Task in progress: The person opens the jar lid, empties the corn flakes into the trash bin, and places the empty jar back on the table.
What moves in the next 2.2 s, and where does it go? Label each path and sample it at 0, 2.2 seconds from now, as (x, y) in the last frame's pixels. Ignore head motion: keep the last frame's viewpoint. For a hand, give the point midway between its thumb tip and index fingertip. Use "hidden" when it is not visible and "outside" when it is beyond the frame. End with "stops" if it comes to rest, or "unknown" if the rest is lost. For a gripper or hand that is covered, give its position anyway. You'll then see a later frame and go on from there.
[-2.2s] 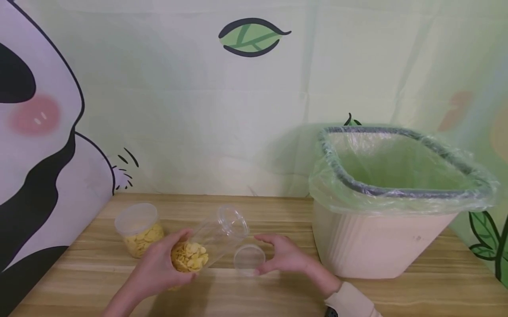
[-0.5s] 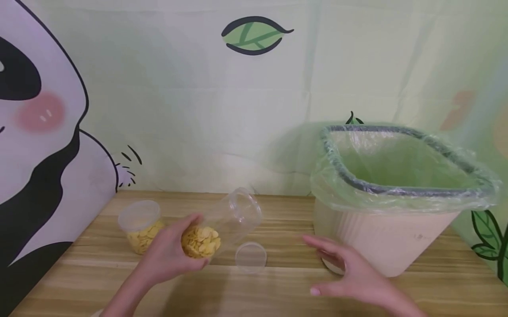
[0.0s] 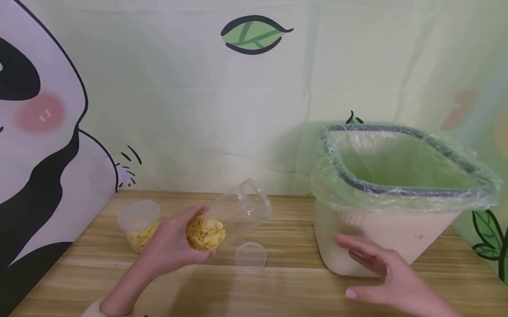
tall clear plastic jar: (228, 217) (280, 156)
left hand: (211, 222) (253, 166)

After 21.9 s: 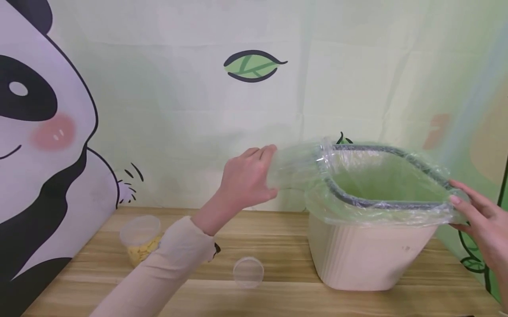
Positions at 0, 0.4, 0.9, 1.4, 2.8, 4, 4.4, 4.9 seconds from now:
tall clear plastic jar: hidden (285, 170) (273, 177) (264, 185) (233, 209) (219, 234) (218, 239) (217, 240)

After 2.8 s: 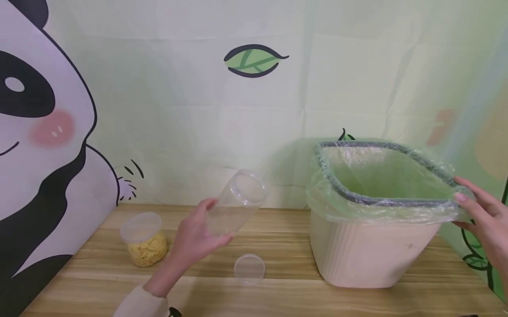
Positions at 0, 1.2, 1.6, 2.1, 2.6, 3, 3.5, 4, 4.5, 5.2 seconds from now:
tall clear plastic jar: (233, 207) (220, 232) (219, 236) (218, 237) stops
left hand: (224, 213) (216, 234) (217, 238) (217, 240) (218, 241) (218, 242) (218, 242) (216, 240) (214, 241) (206, 245)
right hand: (439, 184) (439, 183) (439, 183) (438, 183) (438, 183) (439, 183) (438, 184) (440, 183) (448, 193) (410, 225)

